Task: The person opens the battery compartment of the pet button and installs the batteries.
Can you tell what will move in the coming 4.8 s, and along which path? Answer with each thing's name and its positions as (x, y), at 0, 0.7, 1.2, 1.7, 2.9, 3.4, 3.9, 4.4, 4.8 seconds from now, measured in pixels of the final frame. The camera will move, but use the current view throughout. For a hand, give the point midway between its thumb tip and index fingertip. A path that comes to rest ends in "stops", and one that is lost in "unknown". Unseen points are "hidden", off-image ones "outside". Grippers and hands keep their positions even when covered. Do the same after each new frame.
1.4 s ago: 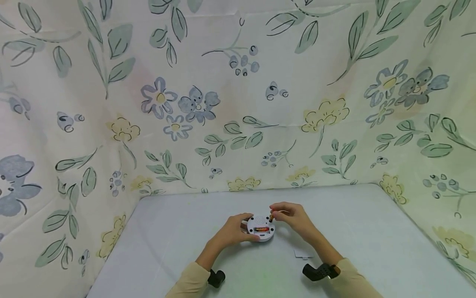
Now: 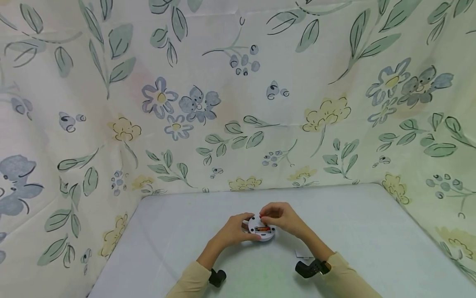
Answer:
small red battery: (263, 220) (260, 227) stops
right hand: (261, 218) (257, 225) (257, 225) (263, 227) (259, 239) (261, 235) (275, 224) (289, 227) (298, 233)

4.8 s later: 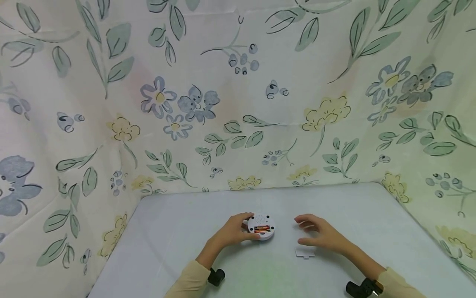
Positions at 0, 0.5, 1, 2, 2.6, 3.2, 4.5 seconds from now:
white battery compartment cover: (305, 252) (305, 252) (304, 250) (303, 246) (296, 229) (284, 220) (264, 226)
right hand: (298, 232) (299, 245) (299, 253) (299, 250) (293, 233) (281, 222) (262, 229)

